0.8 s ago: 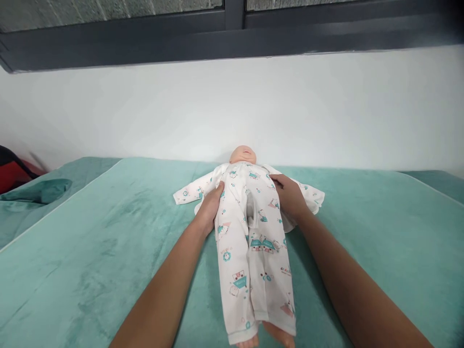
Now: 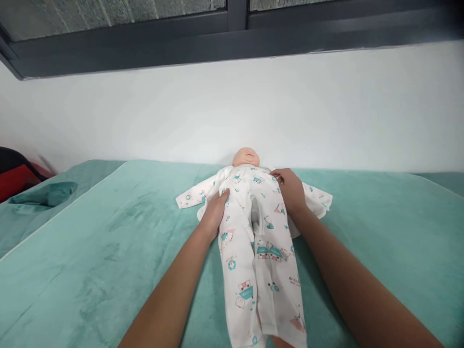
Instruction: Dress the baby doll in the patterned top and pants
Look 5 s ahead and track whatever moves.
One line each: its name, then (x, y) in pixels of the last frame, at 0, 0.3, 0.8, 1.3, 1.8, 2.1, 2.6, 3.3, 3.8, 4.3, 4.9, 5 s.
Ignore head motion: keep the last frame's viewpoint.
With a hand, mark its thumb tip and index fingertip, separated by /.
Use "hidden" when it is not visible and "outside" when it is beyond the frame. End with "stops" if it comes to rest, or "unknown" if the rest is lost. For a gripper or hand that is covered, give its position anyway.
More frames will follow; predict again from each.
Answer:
white patterned baby pants: (256, 244) (257, 244) (258, 241) (259, 242) (253, 252) (254, 256) (253, 256) (251, 265) (251, 266) (253, 259) stops
left hand: (232, 189)/(237, 189) (227, 188)/(229, 185) (227, 188)/(234, 185) (230, 186)/(233, 180) (228, 189)/(229, 181) (224, 264)/(229, 253) outside/(243, 317) outside/(229, 333) outside/(229, 329) outside outside outside/(295, 342)
right hand: (277, 180)/(270, 176) (273, 176)/(265, 174) (254, 167)/(258, 170) (250, 168)/(254, 170) (249, 236)/(245, 220) outside/(301, 331) outside/(293, 324) outside outside (295, 345)/(292, 341) outside/(294, 347) outside

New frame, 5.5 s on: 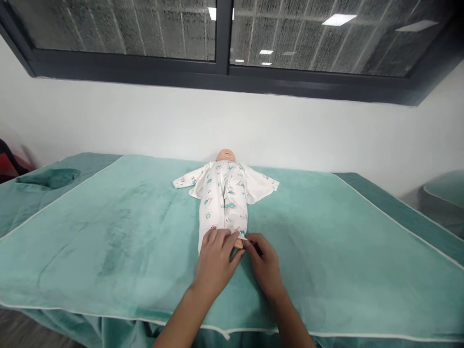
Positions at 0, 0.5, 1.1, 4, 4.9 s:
white patterned baby pants: (224, 206) (226, 207) (224, 209) (224, 212) (222, 220)
left hand: (240, 248)/(241, 233) (244, 244)/(244, 240) (231, 254)/(237, 256) (206, 204)/(208, 206) (191, 191)/(189, 195)
right hand: (247, 241)/(244, 244) (256, 246)/(252, 250) (252, 254)/(253, 264) unknown

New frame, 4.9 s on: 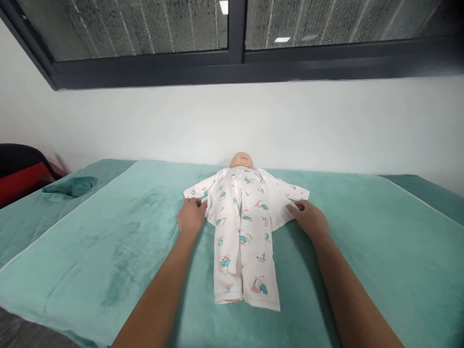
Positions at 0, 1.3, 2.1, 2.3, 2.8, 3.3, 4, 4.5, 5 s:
left hand: (204, 202)/(202, 205) (239, 209)/(244, 208) (240, 173)/(248, 169) (229, 162)/(235, 160) (238, 165)/(241, 167) (238, 161)/(242, 163) (241, 162)/(242, 163) (242, 167)/(242, 160) (236, 168)/(244, 164)
right hand: (291, 206)/(294, 208) (248, 174)/(248, 176) (255, 173)/(252, 171) (256, 172)/(254, 170) (243, 171)/(247, 176) (248, 162)/(247, 167) (243, 168)/(243, 166) (243, 171)/(243, 166) (246, 164)/(247, 162)

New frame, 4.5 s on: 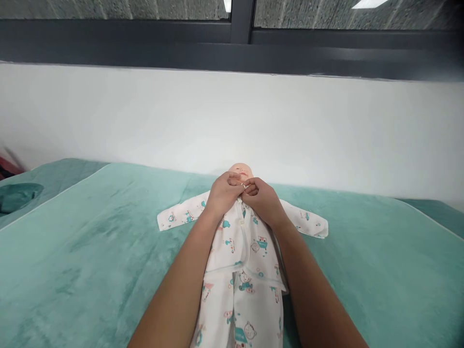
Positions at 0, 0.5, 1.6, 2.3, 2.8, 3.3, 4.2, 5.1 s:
left hand: (243, 190)/(242, 179) (234, 190)/(245, 184) (228, 208)/(246, 201) (227, 208)/(243, 205) (226, 207)/(242, 205) (226, 206)/(242, 205) (235, 201)/(237, 207) (241, 202)/(241, 199)
right hand: (243, 195)/(243, 187) (249, 187)/(250, 183) (247, 190)/(237, 188) (245, 193)/(237, 187) (243, 190)/(241, 188) (245, 187)/(242, 184) (244, 212)/(246, 218) (244, 212)/(243, 207)

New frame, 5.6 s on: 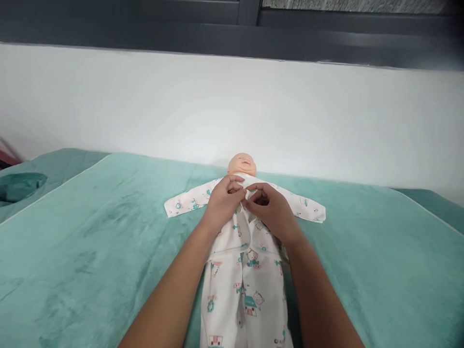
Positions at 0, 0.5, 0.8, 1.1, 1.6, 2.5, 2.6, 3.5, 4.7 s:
left hand: (246, 192)/(244, 182) (245, 190)/(250, 190) (240, 192)/(248, 190) (240, 192)/(248, 190) (240, 191)/(247, 189) (245, 215)/(247, 216) (243, 213)/(244, 216) (251, 216)/(249, 218) (250, 216)/(245, 208)
right hand: (246, 202)/(246, 191) (252, 193)/(251, 189) (255, 193)/(251, 191) (255, 195)/(249, 193) (255, 195)/(250, 192) (250, 220)/(260, 227) (250, 218)/(260, 226) (257, 217)/(253, 213) (246, 228)/(248, 214)

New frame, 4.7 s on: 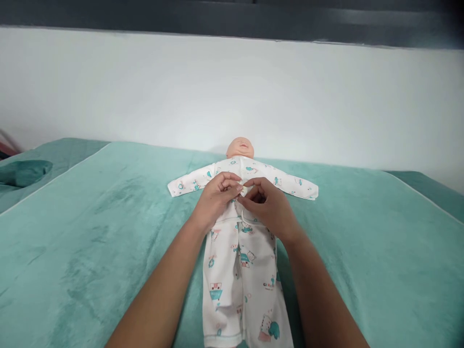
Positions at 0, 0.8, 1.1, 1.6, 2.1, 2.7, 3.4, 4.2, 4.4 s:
left hand: (244, 186)/(240, 181) (241, 188)/(242, 184) (242, 187)/(241, 185) (236, 223)/(236, 220) (237, 216)/(219, 224) (220, 191)/(207, 207) (186, 190)/(181, 177) (162, 185)/(166, 172) (164, 186)/(170, 170)
right hand: (241, 198)/(244, 188) (250, 192)/(245, 190) (250, 190)/(247, 187) (261, 184)/(258, 188) (254, 187)/(252, 173) (259, 183)/(260, 171) (293, 188)/(308, 183) (318, 182)/(319, 182) (316, 183)/(322, 177)

